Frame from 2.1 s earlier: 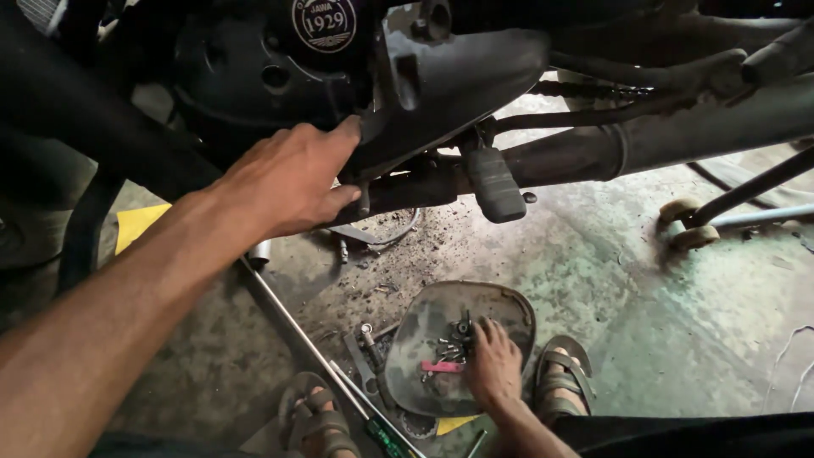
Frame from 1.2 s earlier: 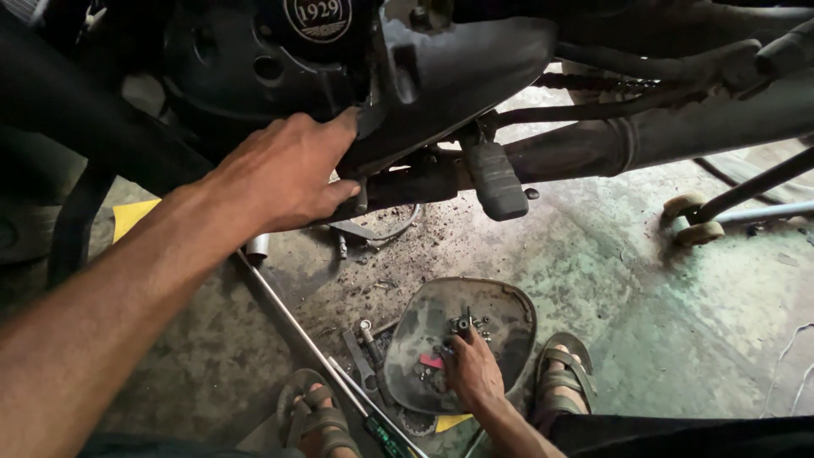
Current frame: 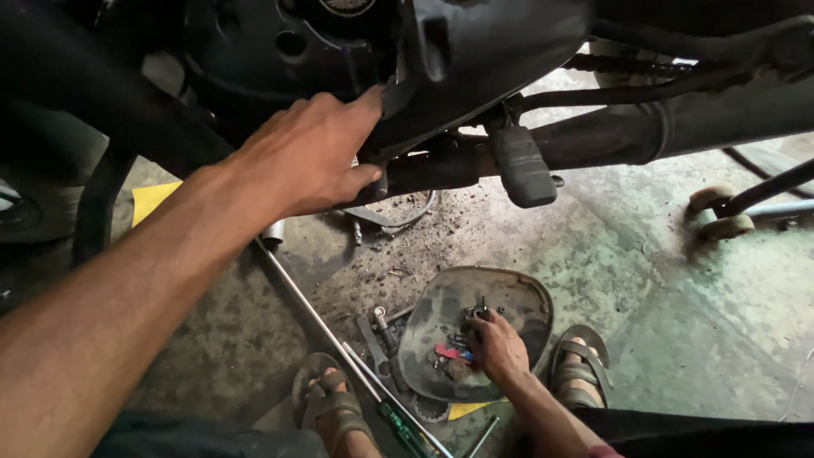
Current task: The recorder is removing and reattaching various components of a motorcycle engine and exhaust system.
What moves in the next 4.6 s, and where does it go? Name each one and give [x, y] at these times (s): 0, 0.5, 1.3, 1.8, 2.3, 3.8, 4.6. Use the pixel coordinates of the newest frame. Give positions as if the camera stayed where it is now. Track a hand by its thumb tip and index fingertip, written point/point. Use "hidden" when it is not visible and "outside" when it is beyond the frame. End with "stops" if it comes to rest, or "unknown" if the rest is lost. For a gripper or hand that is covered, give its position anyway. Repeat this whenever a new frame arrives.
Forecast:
black tapered engine side cover: [483, 51] [478, 58] [483, 55] [483, 56] [456, 81] [460, 84] [504, 51]
small metal bolt: hidden [514, 290] [492, 303] [492, 305] [473, 326] hidden hidden
left hand: [370, 175]/[379, 98] [372, 178]/[378, 98] [371, 174]/[374, 94] [373, 175]/[374, 93] [356, 187]/[347, 131] [376, 155]/[352, 127] [403, 133]/[373, 125]
right hand: [466, 338]/[465, 324] [514, 296]/[512, 287] [495, 310]/[490, 297] [496, 315]/[493, 296] [468, 330]/[472, 321] [654, 158]/[659, 67] [611, 112]/outside

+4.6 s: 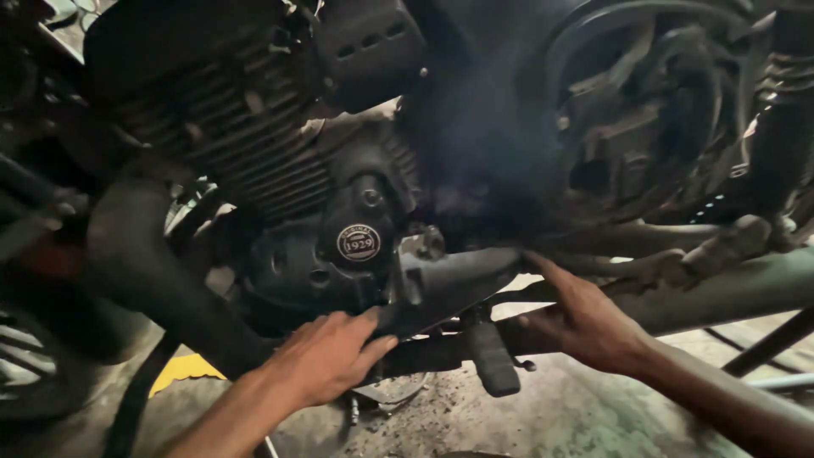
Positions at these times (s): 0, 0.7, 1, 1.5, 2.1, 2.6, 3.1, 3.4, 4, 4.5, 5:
black tapered engine side cover: [448, 285] [446, 284] [448, 283] [444, 286] [431, 289] [442, 292] [440, 291] [444, 292] [444, 287] [475, 246] [457, 253]
left hand: [389, 340]/[371, 330] [393, 345]/[371, 341] [386, 359]/[372, 336] [374, 369]/[369, 315] [363, 390]/[367, 317] [371, 397]/[365, 322] [373, 345]/[361, 321] [379, 349]/[373, 333] [384, 347]/[375, 346] [383, 280]/[376, 251] [374, 283]/[364, 250]
right hand: [519, 317]/[518, 246] [506, 302]/[514, 236] [508, 302]/[514, 236] [543, 354]/[526, 268] outside [504, 457]/[478, 415] [500, 336]/[525, 268] [490, 307]/[512, 272] [506, 300]/[517, 268] [547, 290]/[571, 264] [528, 301]/[545, 273]

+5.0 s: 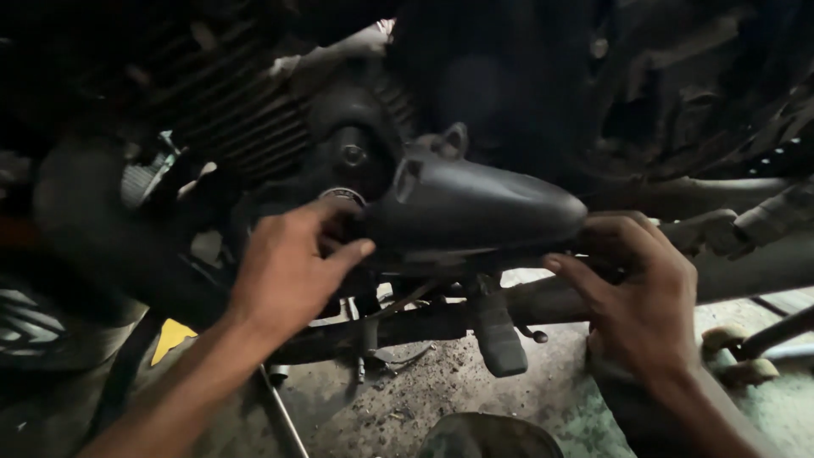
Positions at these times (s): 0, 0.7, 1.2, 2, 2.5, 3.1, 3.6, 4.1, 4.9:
black tapered engine side cover: [468, 209] [459, 217] [461, 223] [460, 223] [470, 217] [457, 233] [452, 202] [461, 236] [460, 228]
metal gear shift lever: [399, 303] [399, 303] [399, 303] [396, 314] [407, 319] [390, 313] [397, 290] [396, 304] [401, 298]
left hand: [369, 247]/[358, 208] [368, 270]/[351, 232] [367, 264]/[352, 236] [384, 332]/[378, 347] [392, 333]/[379, 349] [376, 342]/[374, 338] [382, 347]/[378, 346] [384, 316]/[370, 333] [403, 298]/[396, 316]
right hand: [553, 265]/[575, 231] [541, 253]/[567, 209] [536, 260]/[558, 221] [524, 257]/[563, 192] [514, 249]/[564, 187] [505, 254]/[549, 199] [495, 258]/[522, 211] [495, 262]/[524, 221] [496, 263]/[519, 225]

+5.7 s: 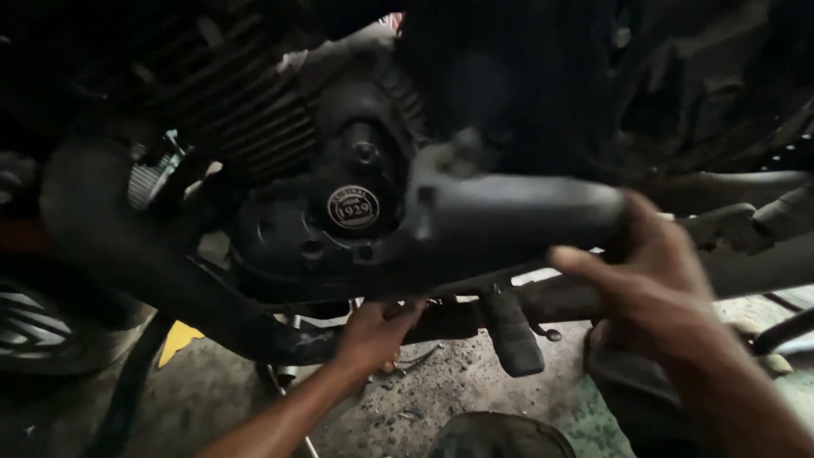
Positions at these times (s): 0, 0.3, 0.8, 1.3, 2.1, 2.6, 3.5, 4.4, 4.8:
black tapered engine side cover: [502, 226] [622, 162] [618, 172] [602, 174] [516, 217] [470, 219] [474, 230] [474, 244] [473, 237]
metal gear shift lever: [410, 305] [419, 295] [422, 289] [420, 291] [410, 298] [401, 306] [403, 312] stops
left hand: [416, 301]/[412, 307] [418, 297]/[411, 324] [422, 290]/[399, 335] [422, 292]/[402, 331] [426, 282]/[410, 255] [396, 291]/[356, 235] [393, 335]/[381, 351] [395, 337]/[376, 344] [395, 340]/[374, 346]
right hand: [553, 257]/[578, 209] [700, 212]/[680, 166] [696, 225]/[692, 170] [681, 223]/[681, 178] [580, 248]/[590, 211] [517, 244]/[543, 207] [514, 251]/[537, 215] [505, 261]/[538, 226] [503, 266]/[541, 231]

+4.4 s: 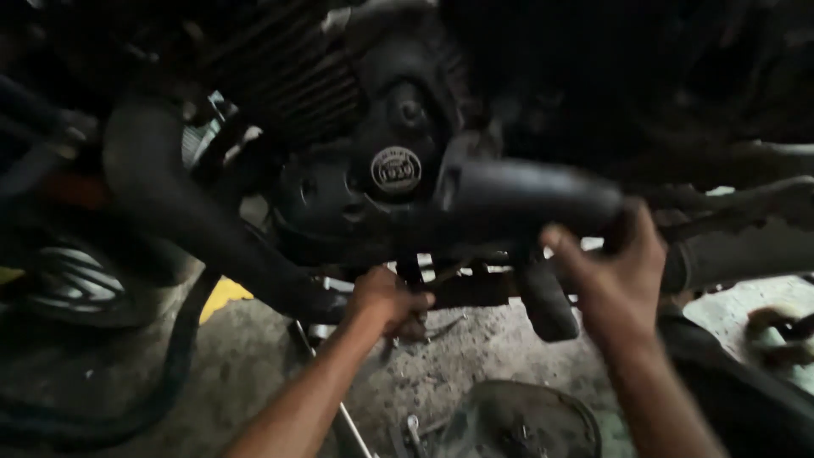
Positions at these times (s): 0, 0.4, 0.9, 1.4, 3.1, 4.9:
black tapered engine side cover: [515, 206] [514, 199] [511, 190] [500, 178] hidden hidden
metal gear shift lever: [435, 281] [438, 280] [434, 282] [429, 271] hidden [416, 311]
left hand: [427, 299]/[409, 305] [428, 301]/[408, 306] [424, 307]/[404, 314] [418, 295]/[393, 290] unknown
right hand: [547, 223]/[582, 190] [544, 228]/[584, 195] [554, 206]/[601, 167] [550, 196]/[596, 167] unknown

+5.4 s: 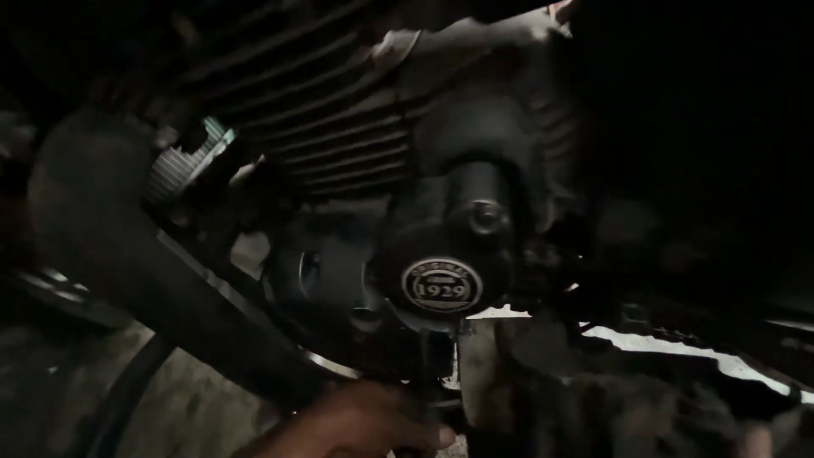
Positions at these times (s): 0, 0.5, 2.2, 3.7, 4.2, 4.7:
black tapered engine side cover: hidden [624, 386] [592, 329] [574, 331] hidden hidden
left hand: [439, 435]/[429, 434] [450, 417]/[432, 444] [420, 414]/[390, 423] unknown

